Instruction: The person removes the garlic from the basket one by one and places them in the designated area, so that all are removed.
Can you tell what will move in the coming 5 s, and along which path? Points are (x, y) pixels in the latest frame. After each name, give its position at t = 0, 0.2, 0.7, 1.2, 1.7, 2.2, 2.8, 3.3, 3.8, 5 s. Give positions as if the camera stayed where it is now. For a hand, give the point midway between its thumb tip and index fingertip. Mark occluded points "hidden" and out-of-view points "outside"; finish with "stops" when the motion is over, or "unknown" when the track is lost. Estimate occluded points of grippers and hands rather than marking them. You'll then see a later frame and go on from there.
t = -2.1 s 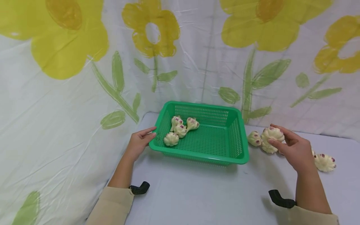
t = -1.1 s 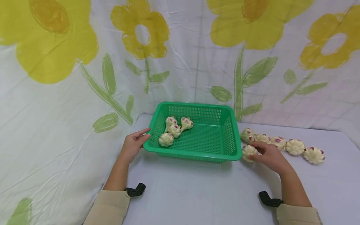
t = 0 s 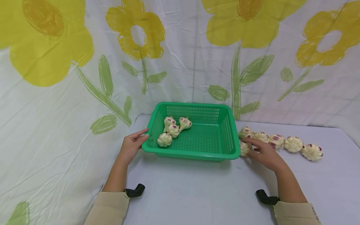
right hand: (241, 147) (242, 145) (244, 143) (244, 143) (244, 143) (244, 142) (242, 131) (208, 122) (173, 122) (159, 132)

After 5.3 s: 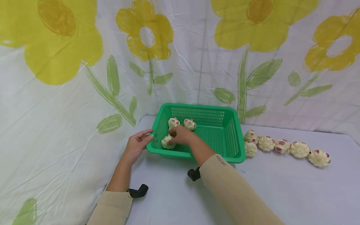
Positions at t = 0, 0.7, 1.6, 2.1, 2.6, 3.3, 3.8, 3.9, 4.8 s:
cream garlic bulb with purple marks: (168, 142) (167, 143) (166, 144) (166, 145) (165, 145) (166, 145) (165, 144) (165, 143) (167, 133)
right hand: (164, 137) (163, 142) (162, 143) (162, 145) (162, 145) (162, 146) (161, 144) (160, 144) (162, 133)

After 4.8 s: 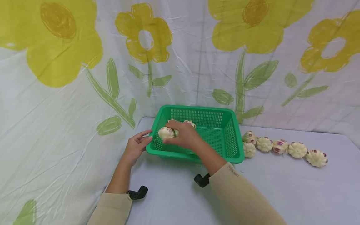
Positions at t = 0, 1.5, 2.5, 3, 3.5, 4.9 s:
cream garlic bulb with purple marks: (166, 134) (264, 140) (267, 159) (265, 157) stops
right hand: (161, 134) (260, 137) (262, 158) (261, 155) (260, 154) (260, 153)

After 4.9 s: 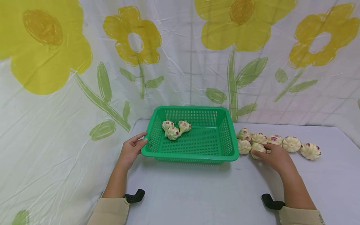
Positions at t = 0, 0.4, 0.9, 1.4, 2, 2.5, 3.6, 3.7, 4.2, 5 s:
right hand: (254, 149) (255, 149) (258, 146) (249, 134) (198, 120) (166, 123) (163, 128) (163, 128) (166, 133) (166, 140)

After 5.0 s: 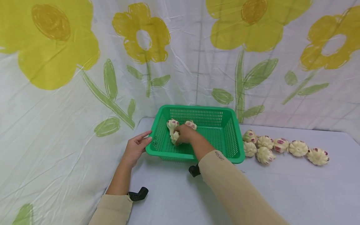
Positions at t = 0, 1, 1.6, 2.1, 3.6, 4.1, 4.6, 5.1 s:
cream garlic bulb with purple marks: (175, 137) (174, 136) (172, 135) (168, 132) (209, 129) (263, 134) (285, 154) (287, 160)
right hand: (171, 139) (168, 135) (165, 134) (161, 131) (201, 126) (254, 129) (276, 150) (278, 157)

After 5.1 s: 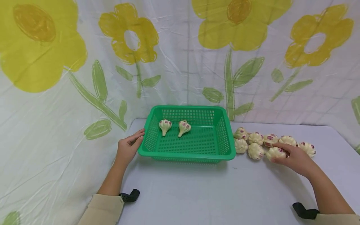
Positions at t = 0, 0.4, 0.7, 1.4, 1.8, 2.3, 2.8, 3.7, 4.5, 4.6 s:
right hand: (268, 153) (267, 154) (267, 155) (266, 154) (266, 154) (266, 152) (270, 156) (269, 146) (209, 110) (202, 108)

